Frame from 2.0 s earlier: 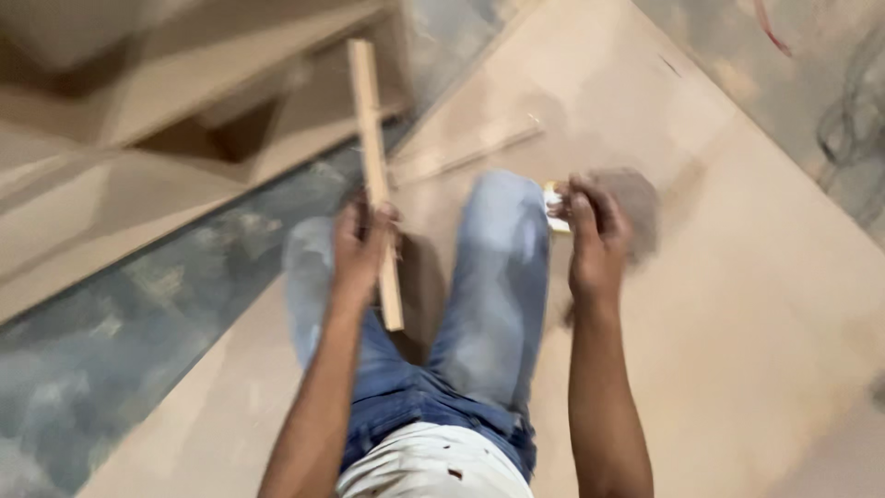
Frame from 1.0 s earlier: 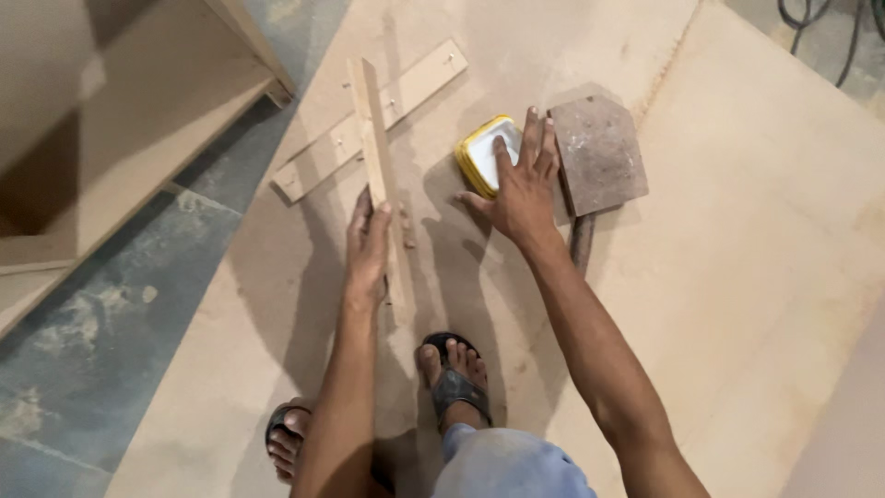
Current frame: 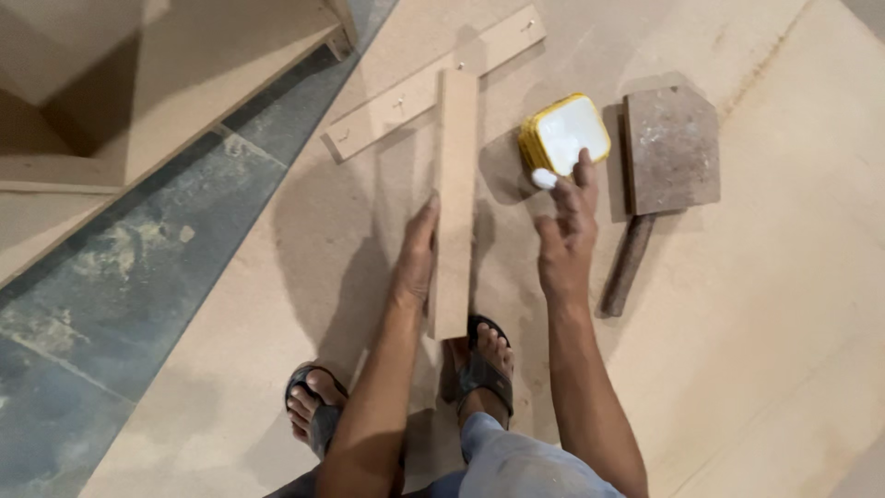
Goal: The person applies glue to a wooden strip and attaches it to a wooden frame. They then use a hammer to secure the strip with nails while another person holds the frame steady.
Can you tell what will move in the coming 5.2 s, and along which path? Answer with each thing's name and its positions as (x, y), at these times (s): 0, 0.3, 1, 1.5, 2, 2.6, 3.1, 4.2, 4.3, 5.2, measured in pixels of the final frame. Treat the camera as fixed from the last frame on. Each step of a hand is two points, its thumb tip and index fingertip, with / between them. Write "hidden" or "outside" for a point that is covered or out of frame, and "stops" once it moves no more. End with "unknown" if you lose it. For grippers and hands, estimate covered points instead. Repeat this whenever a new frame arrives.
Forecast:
wooden strip with nails: (454, 203) (462, 215) (461, 214) (458, 207) (439, 202) (439, 183) (454, 176) (442, 161) (439, 161) (430, 175)
left hand: (432, 198)/(468, 210) (443, 205)/(475, 219) (445, 206)/(476, 217) (434, 205)/(468, 206) (409, 200)/(447, 185) (419, 185)/(450, 185) (431, 176)/(455, 166) (421, 176)/(442, 144) (420, 183)/(439, 154) (409, 191)/(431, 160)
right hand: (539, 213)/(546, 172) (492, 143)/(495, 96) (486, 140)/(477, 102) (478, 170)/(460, 130) (453, 228)/(431, 180) (498, 232)/(518, 182) (521, 188)/(556, 153) (464, 240)/(447, 198) (466, 252)/(446, 211) (522, 191)/(559, 142)

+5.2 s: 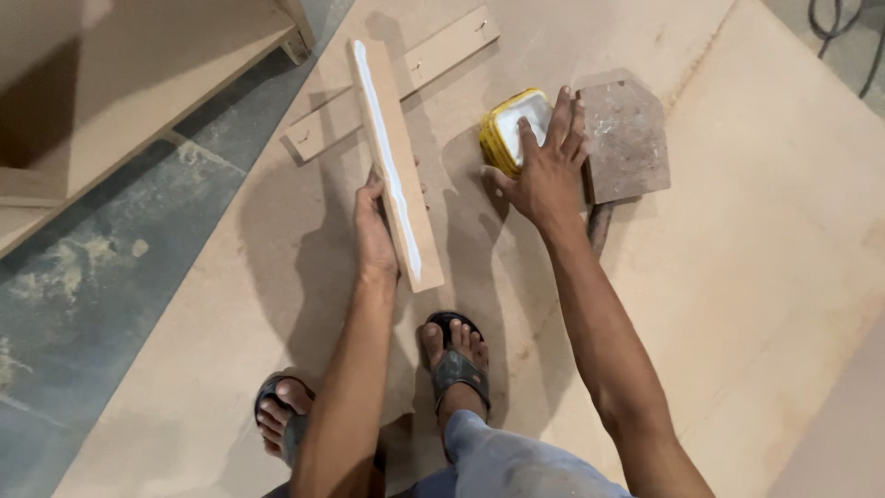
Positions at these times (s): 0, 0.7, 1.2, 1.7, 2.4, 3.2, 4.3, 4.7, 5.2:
wooden strip with nails: (396, 166) (401, 172) (407, 167) (407, 169) (391, 154) (373, 157) (386, 138) (380, 145) (374, 149)
left hand: (375, 183)/(395, 150) (381, 195)/(405, 161) (384, 193)/(408, 169) (386, 195)/(410, 170) (372, 183)/(383, 152) (355, 170)/(368, 143) (367, 164)/(381, 135) (358, 164)/(376, 137) (352, 161)/(378, 137)
right hand: (486, 179)/(520, 129) (504, 205)/(518, 160) (430, 96)/(418, 37) (422, 116)/(409, 62) (419, 207)/(398, 152) (431, 302)/(421, 244) (504, 181)/(511, 154) (424, 277)/(408, 232) (463, 298)/(441, 245)

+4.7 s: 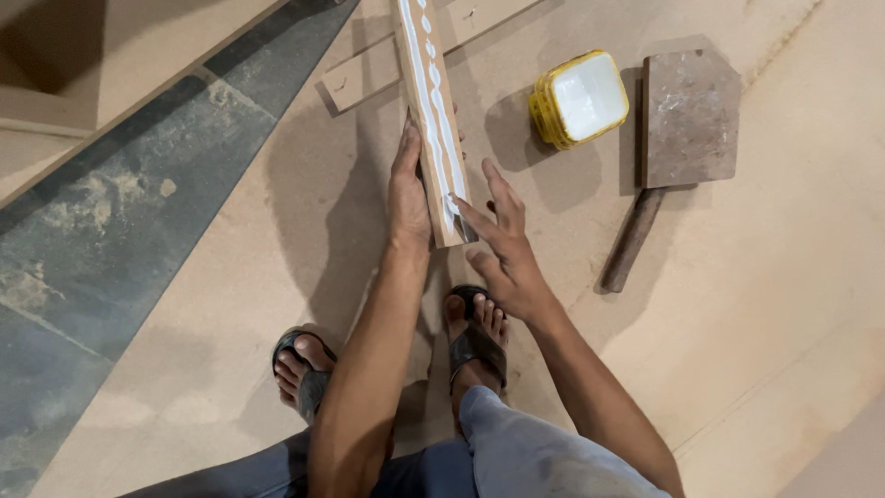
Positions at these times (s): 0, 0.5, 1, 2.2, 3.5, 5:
wooden strip with nails: (434, 111) (427, 114) (469, 94) (472, 112) (478, 127) outside
brown square board lid: (690, 118) (690, 118) (690, 118) (709, 79) (660, 100) (574, 250)
left hand: (410, 128)/(429, 102) (404, 125)/(432, 102) (441, 120)/(452, 93) (450, 126)/(456, 98) (452, 157)/(471, 136) outside
right hand: (466, 254)/(454, 206) (502, 280)/(488, 223) (511, 108)/(502, 14) (647, 109)/(761, 57) (585, 135)/(664, 70) outside

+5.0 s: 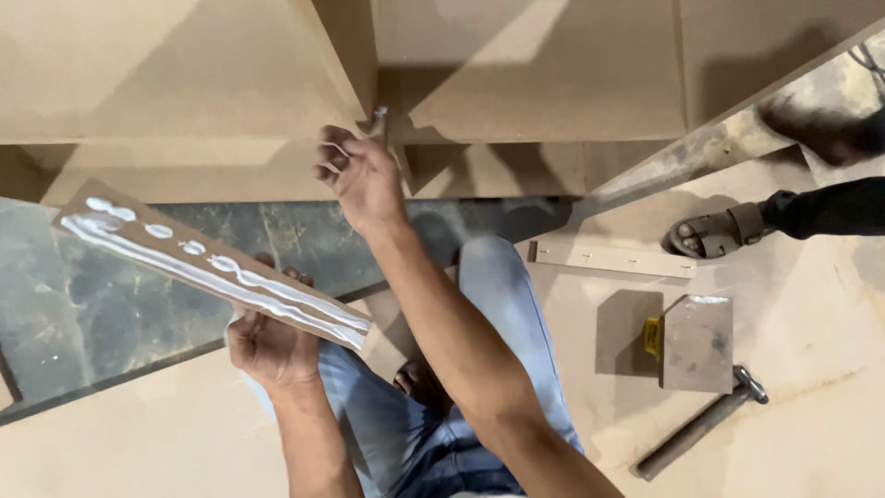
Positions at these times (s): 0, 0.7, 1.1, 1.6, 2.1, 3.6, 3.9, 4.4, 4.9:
wooden strip with nails: (221, 270) (215, 245) (213, 219) (223, 226) (211, 213) (373, 114) (383, 114) (354, 127) (436, 43)
left hand: (248, 318)/(241, 260) (243, 297)/(234, 236) (239, 267)/(229, 216) (250, 274)/(233, 218) (247, 263)/(231, 210) (266, 231)/(250, 209) (287, 224)/(283, 213) (312, 210)/(285, 183) (285, 210)/(265, 181)
right hand: (352, 139)/(354, 117) (326, 185)/(338, 118) (306, 175)/(313, 99) (302, 144)/(299, 49) (328, 138)/(313, 67) (390, 237)/(384, 180) (401, 232)/(400, 182) (393, 213)/(395, 154) (390, 132)/(409, 75)

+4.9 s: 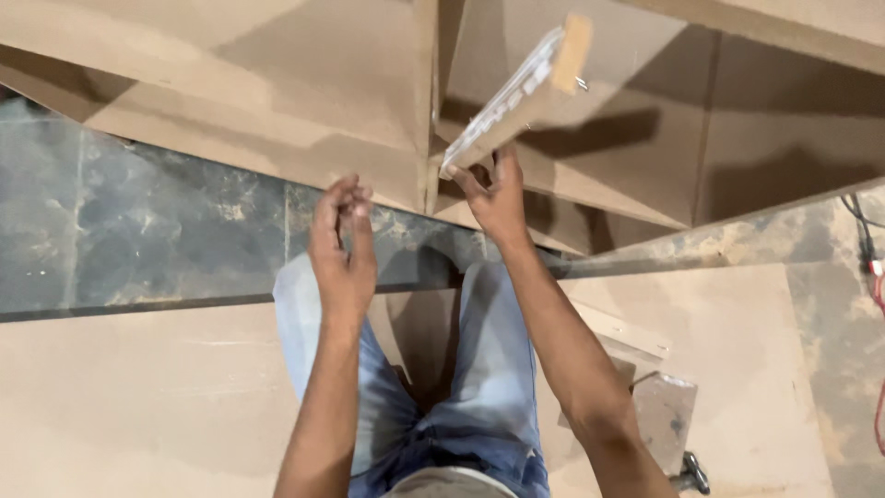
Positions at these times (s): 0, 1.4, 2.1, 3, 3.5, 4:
wooden strip with nails: (509, 108) (437, 83) (435, 80) (438, 83) (438, 72) (441, 60)
left hand: (362, 205)/(353, 177) (426, 104)/(407, 62) (420, 96)/(407, 61) (461, 87)/(395, 13) (452, 79)/(417, 37) (450, 78)/(418, 34)
right hand: (451, 168)/(479, 126) (430, 137)/(446, 90) (426, 135)/(444, 88) (437, 143)/(444, 95) (443, 148)/(441, 100) (469, 84)/(501, 42)

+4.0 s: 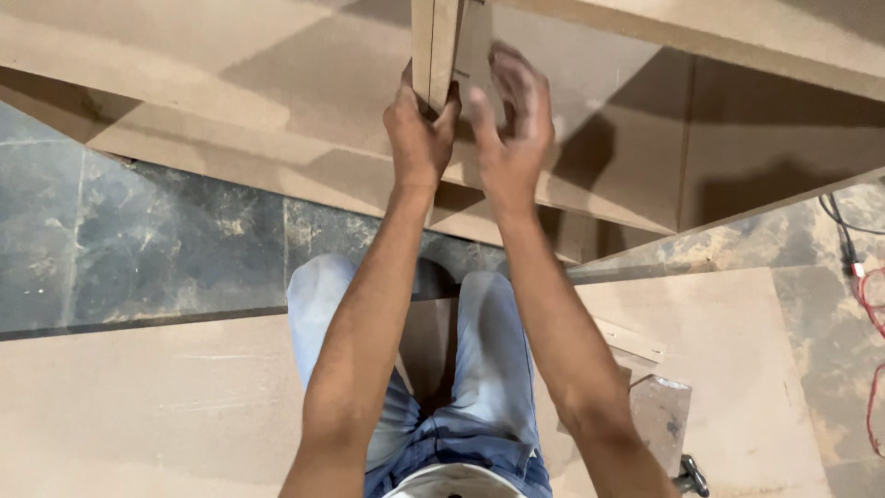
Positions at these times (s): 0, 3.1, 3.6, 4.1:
wooden strip with nails: (445, 76) (445, 68) (432, 40) (442, 37)
hammer with wooden handle: (684, 481) outside (559, 239) (485, 132)
left hand: (454, 92)/(424, 53) (450, 74)/(385, 32) (437, 54)/outside (440, 52)/outside
right hand: (474, 96)/(503, 58) (650, 477)/(661, 482) (533, 277)/(532, 274) (464, 162)/(450, 163)

